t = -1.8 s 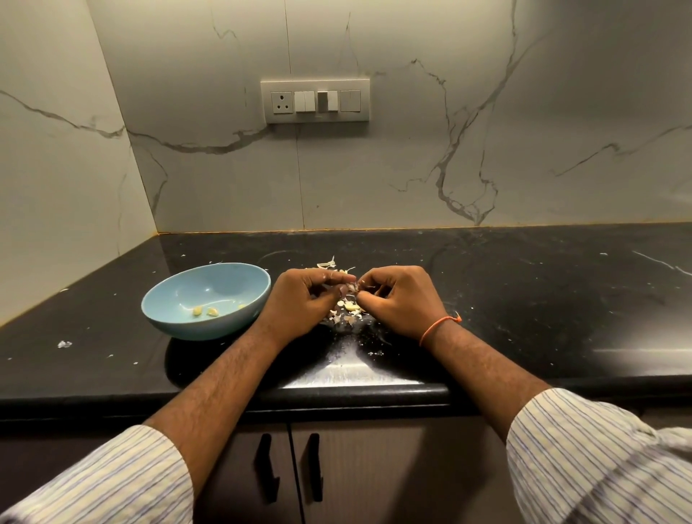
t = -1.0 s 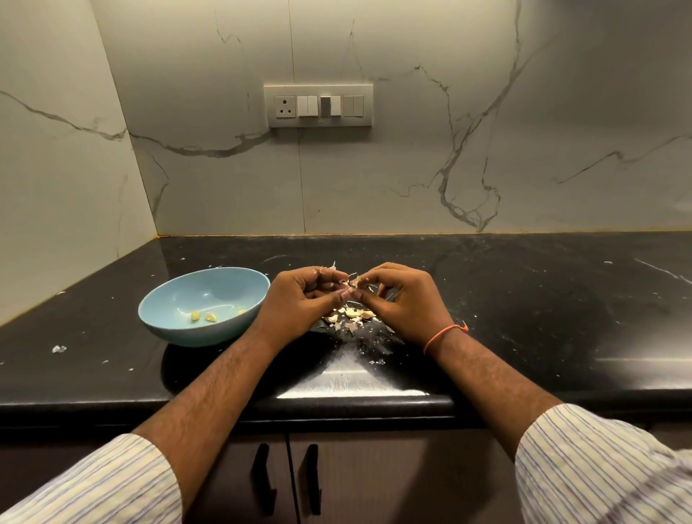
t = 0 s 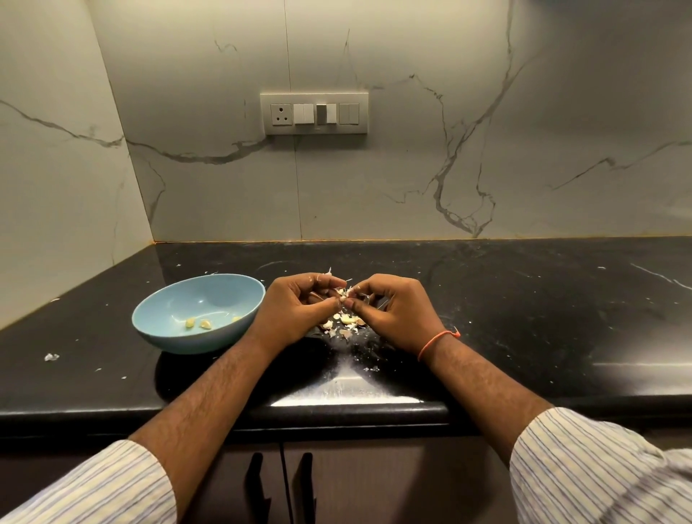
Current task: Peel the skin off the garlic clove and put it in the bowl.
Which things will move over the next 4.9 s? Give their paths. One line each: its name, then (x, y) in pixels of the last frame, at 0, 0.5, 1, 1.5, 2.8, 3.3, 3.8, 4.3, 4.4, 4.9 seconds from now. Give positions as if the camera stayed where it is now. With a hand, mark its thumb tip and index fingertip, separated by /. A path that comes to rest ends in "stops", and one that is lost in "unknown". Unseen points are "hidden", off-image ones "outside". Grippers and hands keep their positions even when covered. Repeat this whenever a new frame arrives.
left hand: (340, 301)/(342, 285) (346, 298)/(349, 282) (346, 298)/(347, 286) (345, 295)/(347, 284) (338, 305)/(340, 306) (343, 304)/(342, 300) (344, 307)/(342, 306) (340, 306)/(343, 307) (342, 302)/(344, 304) (344, 298)/(341, 291)

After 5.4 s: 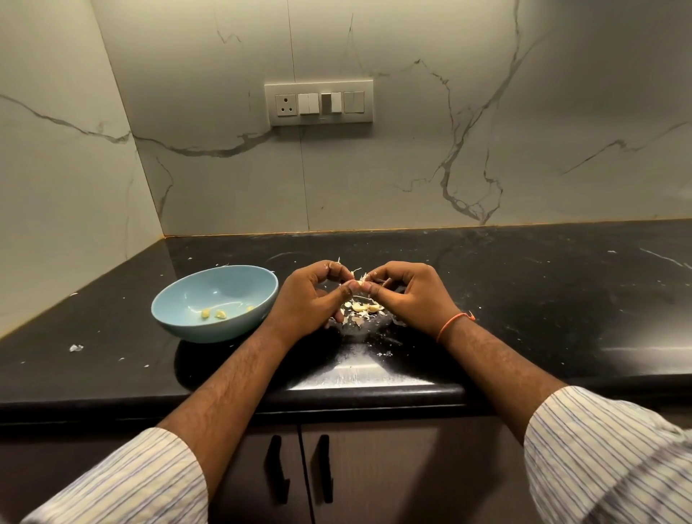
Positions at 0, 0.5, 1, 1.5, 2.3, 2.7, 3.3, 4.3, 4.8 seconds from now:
left hand: (355, 287)/(349, 280) (356, 285)/(353, 283) (358, 292)/(355, 293) (354, 288)/(353, 274) (352, 296)/(350, 293) (350, 294)/(350, 295) (354, 287)/(352, 277) (351, 283)/(352, 277) (353, 289)/(351, 285)

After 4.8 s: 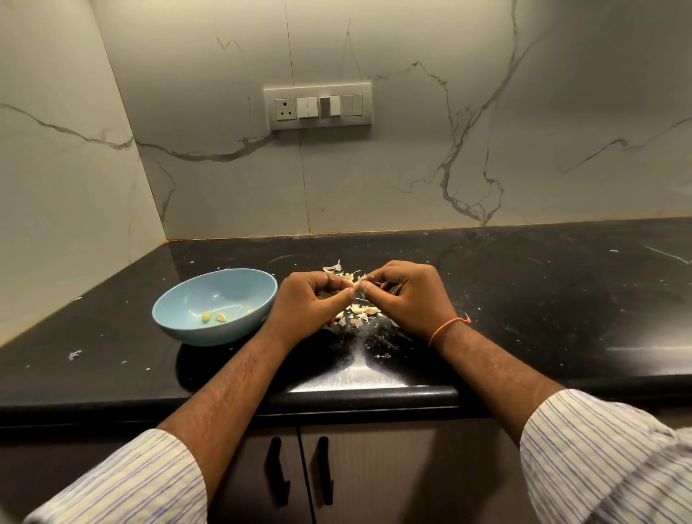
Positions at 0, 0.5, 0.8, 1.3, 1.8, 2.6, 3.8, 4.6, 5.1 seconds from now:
garlic clove: (357, 285) (355, 290) (355, 287) (358, 274) (248, 273) hidden hidden hidden hidden
garlic clove: hidden hidden hidden hidden hidden hidden (348, 285) (355, 285) (352, 303)
left hand: (352, 291)/(350, 287) (349, 294)/(349, 293) (349, 293)/(348, 291) (355, 282)/(354, 267) (239, 270)/(244, 263) (358, 324)/(351, 293) (342, 285)/(342, 275) (347, 292)/(349, 279) (343, 303)/(354, 290)
right hand: (362, 284)/(364, 281) (359, 289)/(361, 285) (361, 287)/(362, 284) (364, 277)/(366, 273) (257, 274)/(258, 278) (385, 290)/(385, 288) (346, 297)/(351, 292) (361, 293)/(360, 285) (375, 310)/(375, 305)

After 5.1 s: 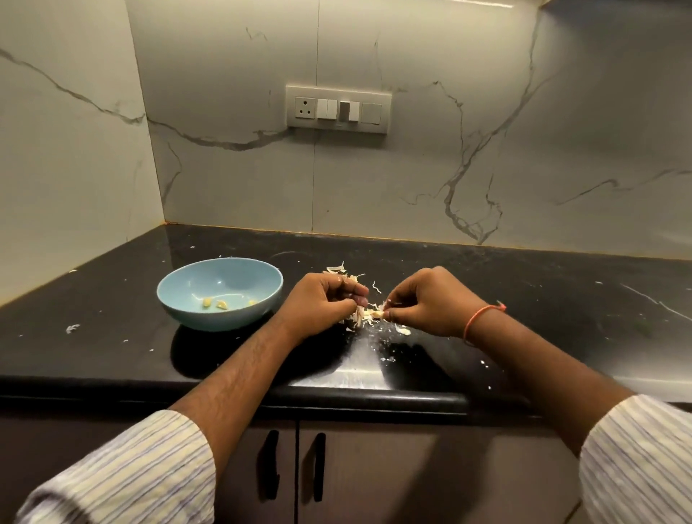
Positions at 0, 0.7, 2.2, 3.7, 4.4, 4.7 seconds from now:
garlic clove: (359, 306) (357, 291) (361, 285) (365, 289) (358, 282) (360, 286)
left hand: (350, 305)/(362, 294) (357, 296)/(359, 283) (353, 288)/(357, 289) (362, 293)/(363, 282) (350, 289)/(350, 276) (351, 289)/(353, 280)
right hand: (383, 315)/(382, 310) (380, 288)/(382, 288) (368, 289)/(373, 282) (363, 292)/(368, 294) (369, 286)/(379, 292) (361, 297)/(367, 284)

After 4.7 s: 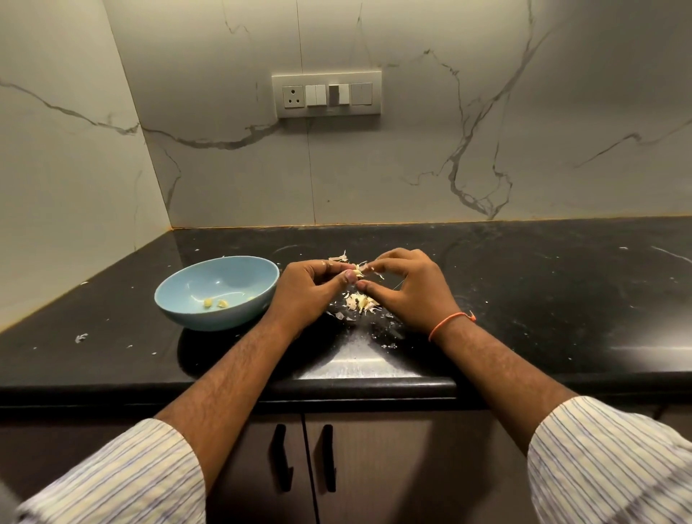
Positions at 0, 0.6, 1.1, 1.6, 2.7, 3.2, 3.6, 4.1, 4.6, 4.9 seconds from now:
garlic clove: hidden hidden hidden hidden hidden (362, 298) (363, 295) (365, 288) stops
left hand: (348, 276)/(350, 267) (357, 283)/(358, 274) (354, 284)/(354, 269) (362, 277)/(349, 236) (322, 293)/(317, 274) (363, 302)/(360, 295) (362, 299)/(359, 293) (363, 297)/(362, 288) (362, 293)/(362, 285) (362, 287)/(363, 275)
right hand: (358, 283)/(365, 270) (366, 277)/(374, 282) (380, 283)/(371, 276) (367, 273)/(368, 267) (347, 251)/(352, 278) (365, 300)/(368, 287) (363, 297)/(369, 290) (366, 292)/(367, 278) stops

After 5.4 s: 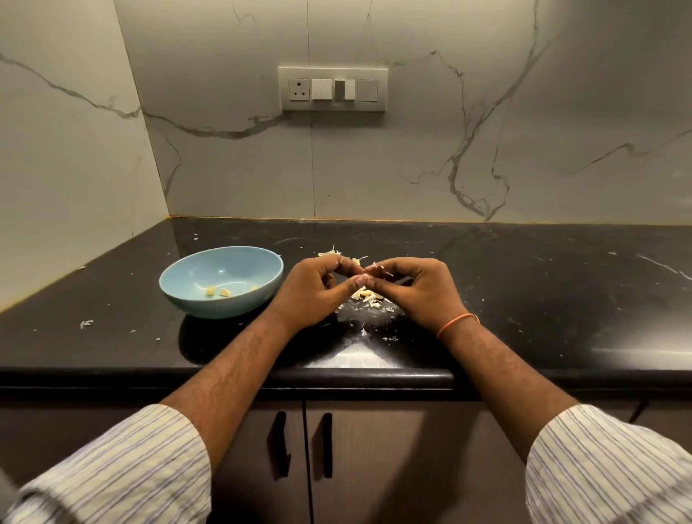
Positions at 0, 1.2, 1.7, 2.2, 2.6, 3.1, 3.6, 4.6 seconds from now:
right hand: (367, 284)/(369, 268) (370, 274)/(368, 284) (368, 276)/(368, 278) (370, 282)/(369, 284) (367, 286)/(368, 286) (364, 287)/(370, 288) (370, 273)/(372, 272) (369, 276)/(371, 274)

